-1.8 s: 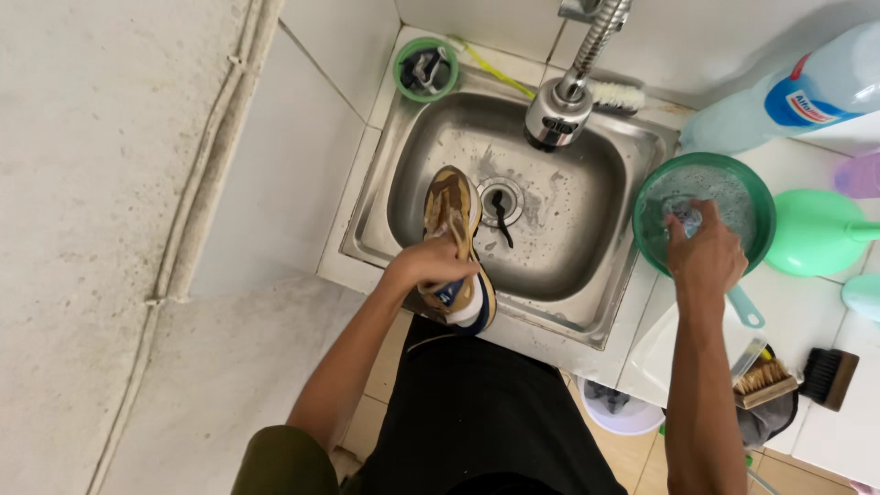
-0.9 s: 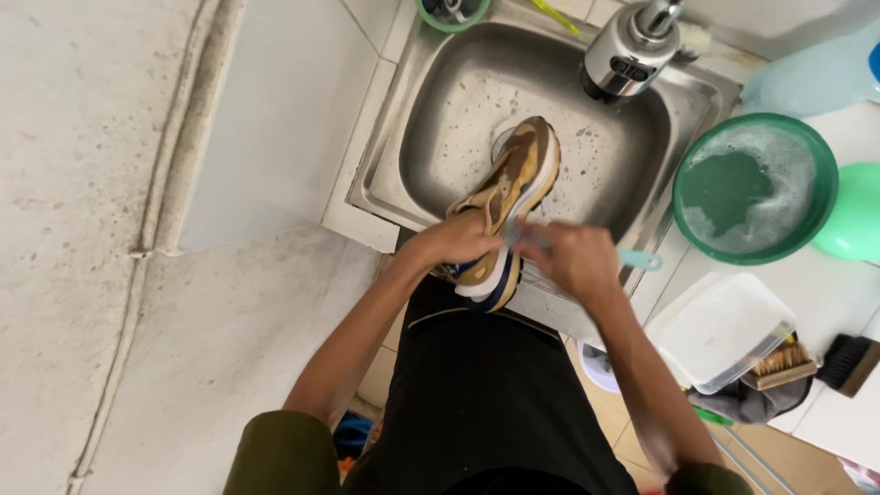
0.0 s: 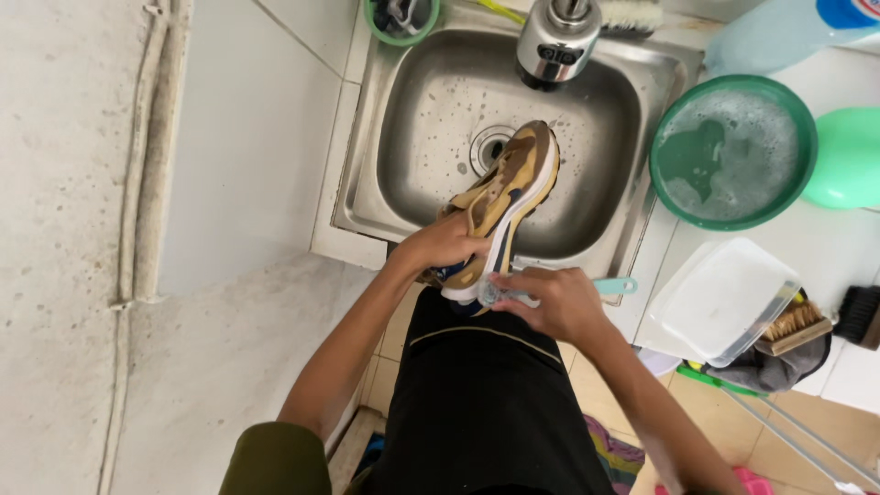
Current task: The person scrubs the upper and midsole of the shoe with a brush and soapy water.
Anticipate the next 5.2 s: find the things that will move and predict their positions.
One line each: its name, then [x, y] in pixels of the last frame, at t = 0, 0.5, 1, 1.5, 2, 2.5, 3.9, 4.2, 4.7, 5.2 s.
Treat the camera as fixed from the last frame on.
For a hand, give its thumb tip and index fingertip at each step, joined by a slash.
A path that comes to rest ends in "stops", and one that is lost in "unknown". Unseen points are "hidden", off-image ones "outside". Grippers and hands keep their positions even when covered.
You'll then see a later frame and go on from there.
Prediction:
tan and brown sneaker: [506, 209] [507, 211] [506, 211] [499, 211] [504, 213] [502, 210] [509, 229] [508, 230] [509, 225] [514, 232]
teal-handled scrub brush: [550, 289] [565, 270] [582, 259] [568, 254] [584, 253] [584, 246] [613, 207] [621, 200] [574, 283] [585, 298]
left hand: [485, 250]/[498, 239] [488, 251]/[484, 250] [504, 246]/[486, 265] [495, 262]/[503, 232] [504, 259]/[513, 232] [499, 253]/[507, 227] [504, 269]/[520, 237] [499, 267]/[523, 229] [502, 263]/[528, 221] [519, 275]/[543, 223]
right hand: [494, 307]/[495, 286] [509, 270]/[516, 256] [523, 233]/[529, 215] [529, 213]/[547, 199] [537, 213]/[560, 194] [542, 207]/[559, 206] [577, 155]/[592, 156] [581, 152]/[597, 152] [534, 239]/[541, 222] [547, 246]/[547, 236]

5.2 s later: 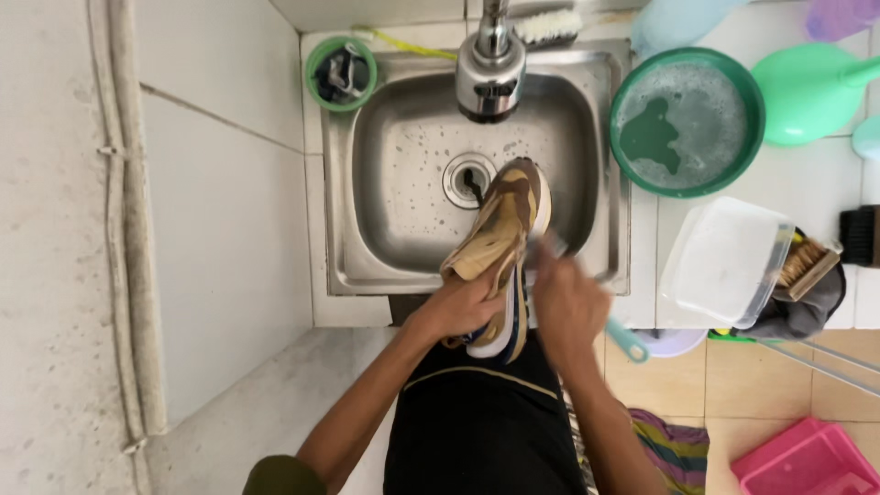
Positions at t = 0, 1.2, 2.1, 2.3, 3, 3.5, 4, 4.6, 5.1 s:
tan and brown sneaker: [500, 254] [491, 252] [469, 251] [477, 243] [468, 232] [458, 231] [482, 213] [489, 230] [504, 241]
teal-handled scrub brush: [588, 298] [580, 282] [546, 235] [580, 289] [600, 303] [595, 299] [609, 291] [583, 317] [595, 246]
left hand: [517, 295]/[525, 238] [505, 292]/[510, 235] [485, 291]/[482, 248] [495, 282]/[496, 261] [503, 260]/[490, 238] [497, 240]/[490, 243] [533, 233]/[519, 228] [502, 262]/[494, 240] [505, 284]/[502, 271]
right hand: [536, 259]/[534, 248] [526, 252]/[534, 236] [497, 232]/[502, 220] [520, 302]/[518, 278] [542, 308]/[545, 286] [532, 305]/[535, 282] [549, 301]/[546, 282] [537, 341]/[534, 325] [528, 253]/[529, 234]

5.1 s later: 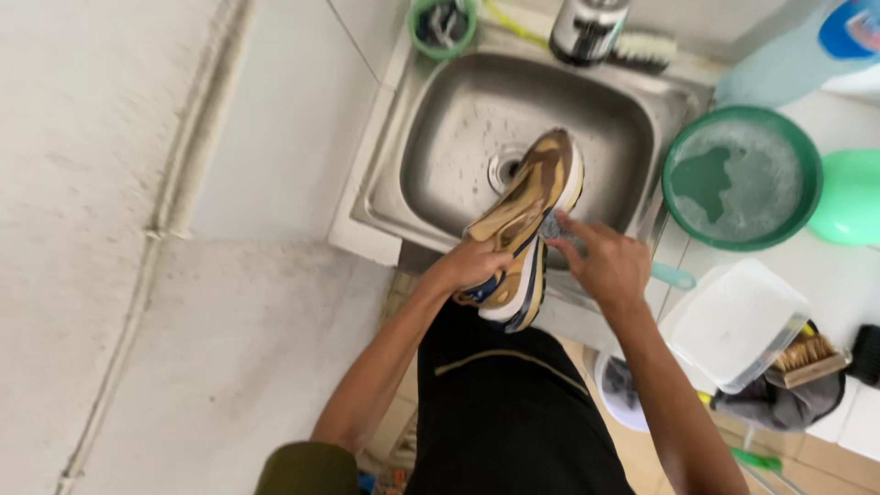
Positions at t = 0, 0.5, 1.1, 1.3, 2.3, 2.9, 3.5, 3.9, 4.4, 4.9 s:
tan and brown sneaker: [528, 227] [511, 163] [516, 127] [506, 131] [473, 169] [477, 187] [487, 207] [503, 211] [511, 220] [515, 226]
teal-handled scrub brush: [613, 254] [568, 223] [593, 166] [588, 139] [527, 215] [519, 262] [558, 274] [533, 302] [554, 314] [556, 306]
left hand: [515, 264]/[515, 256] [544, 248]/[563, 225] [501, 233]/[513, 216] [501, 235]/[513, 220] [456, 220]/[468, 198] [470, 204]/[474, 199] [484, 218]/[481, 204] [509, 235]/[513, 199] [506, 241]/[512, 219] [501, 248]/[504, 240]
right hand: [548, 240]/[555, 223] [527, 208]/[549, 180] [553, 159]/[587, 138] [547, 145]/[577, 118] [477, 195]/[501, 178] [493, 214]/[511, 204] [498, 282]/[498, 265] [478, 318]/[472, 297] [501, 331]/[495, 316] [507, 320]/[502, 307]

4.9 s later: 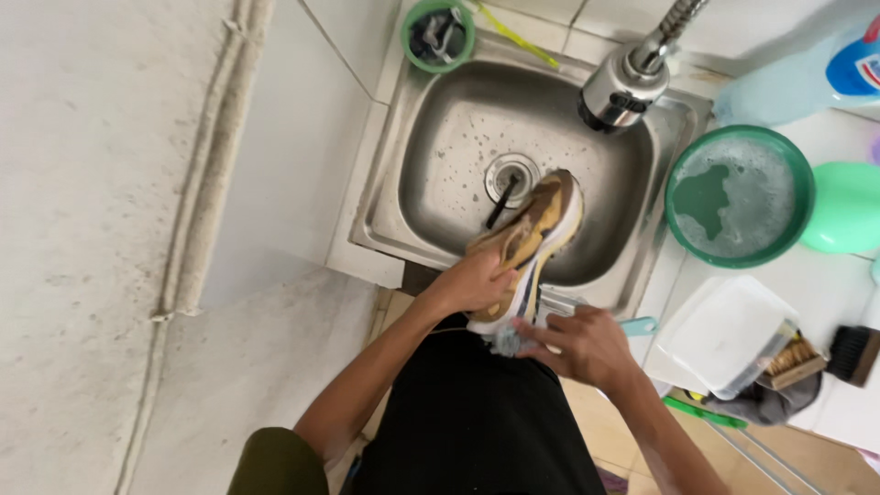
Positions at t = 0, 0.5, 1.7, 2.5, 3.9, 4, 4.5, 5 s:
tan and brown sneaker: [527, 250] [525, 250] [508, 252] [503, 261] [497, 256] [491, 252] [460, 242] [477, 235]
teal-handled scrub brush: [571, 333] [608, 286] [597, 231] [605, 234] [757, 317] [699, 336] [628, 157] [663, 50]
left hand: [515, 275]/[515, 263] [520, 272]/[529, 246] [508, 284]/[493, 284] [476, 295]/[461, 299] [509, 303]/[559, 288] [503, 300]/[552, 283] [493, 278]/[481, 214] [475, 259]/[447, 190]
right hand: [522, 347]/[517, 334] [553, 291]/[552, 270] [552, 207]/[565, 193] [594, 159]/[584, 175] [642, 283]/[658, 257] [613, 328]/[619, 311] [612, 129]/[627, 127] [643, 40]/outside

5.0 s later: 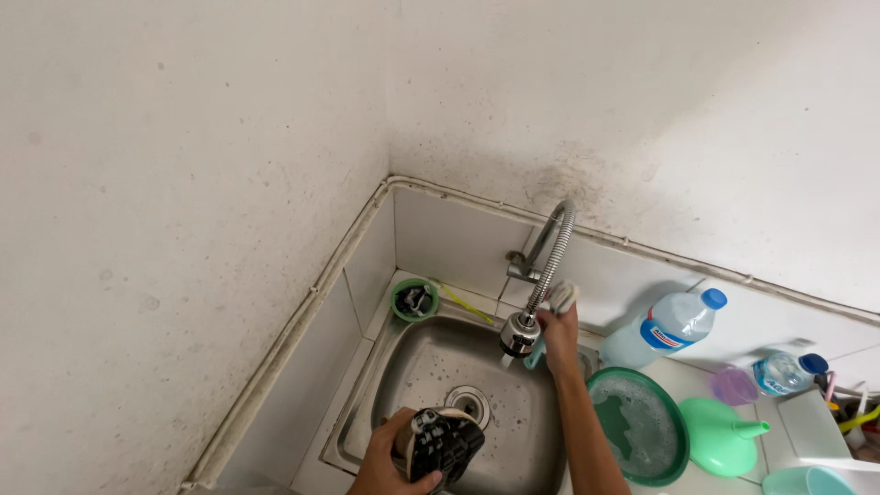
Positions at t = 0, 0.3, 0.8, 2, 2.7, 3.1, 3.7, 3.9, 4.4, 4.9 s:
tan and brown sneaker: [440, 445] [431, 439] [433, 439] [425, 449] [448, 445] [455, 447] [468, 454] [479, 451] [463, 451] [475, 471]
teal-handled scrub brush: [551, 322] [507, 414] [486, 420] [495, 424] [523, 453] [537, 419] [553, 294] [523, 434] [644, 478] [655, 482]
left hand: [438, 466]/[417, 407] [432, 459]/[414, 403] [435, 460]/[425, 409] [428, 475]/[419, 421] [448, 472]/[445, 418] [455, 459]/[452, 417] [468, 469]/[464, 426] [472, 470]/[459, 413] [462, 463]/[447, 426] outside
right hand: [539, 315]/[546, 293] [494, 378]/[488, 367] [490, 366]/[472, 395] [473, 378]/[484, 358] [507, 429]/[489, 430] [529, 391]/[519, 379] [537, 282]/[530, 277] [501, 404]/[512, 381] [605, 437]/[615, 424] [613, 435]/[619, 433]

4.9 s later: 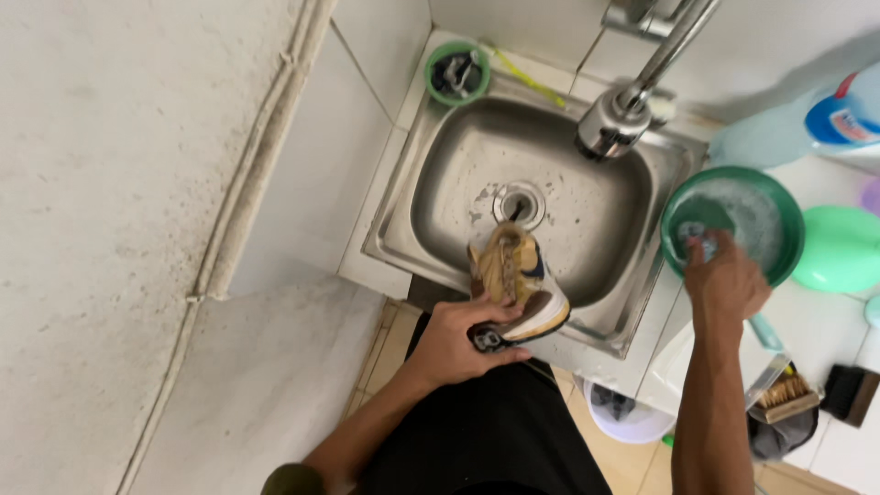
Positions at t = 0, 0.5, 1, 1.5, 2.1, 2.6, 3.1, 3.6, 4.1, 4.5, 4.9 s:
tan and brown sneaker: [517, 286] [507, 275] [502, 272] [497, 274] [490, 293] [461, 277] [459, 271] [455, 266] [450, 267] stops
teal-handled scrub brush: [732, 292] [609, 343] [608, 344] [601, 350] [584, 331] [549, 306] [516, 297] [539, 281] [546, 256] [503, 297] [543, 261]
left hand: [528, 358]/[522, 313] [535, 342]/[539, 311] [521, 337]/[525, 306] [517, 346]/[518, 316] [474, 366]/[471, 340] [441, 348]/[429, 322] [428, 350]/[411, 325] [429, 342]/[423, 320] [427, 345]/[417, 322] [423, 345]/[410, 326] [426, 352]/[410, 329]
right hand: [695, 241]/[704, 238] [553, 333]/[563, 316] [549, 337]/[555, 322] [540, 343]/[545, 325] [541, 319]/[547, 306] [503, 299]/[511, 286] [467, 309]/[471, 288] [488, 288]/[494, 271] [488, 256]/[497, 248] [459, 313]/[460, 286] [493, 257]/[498, 247]

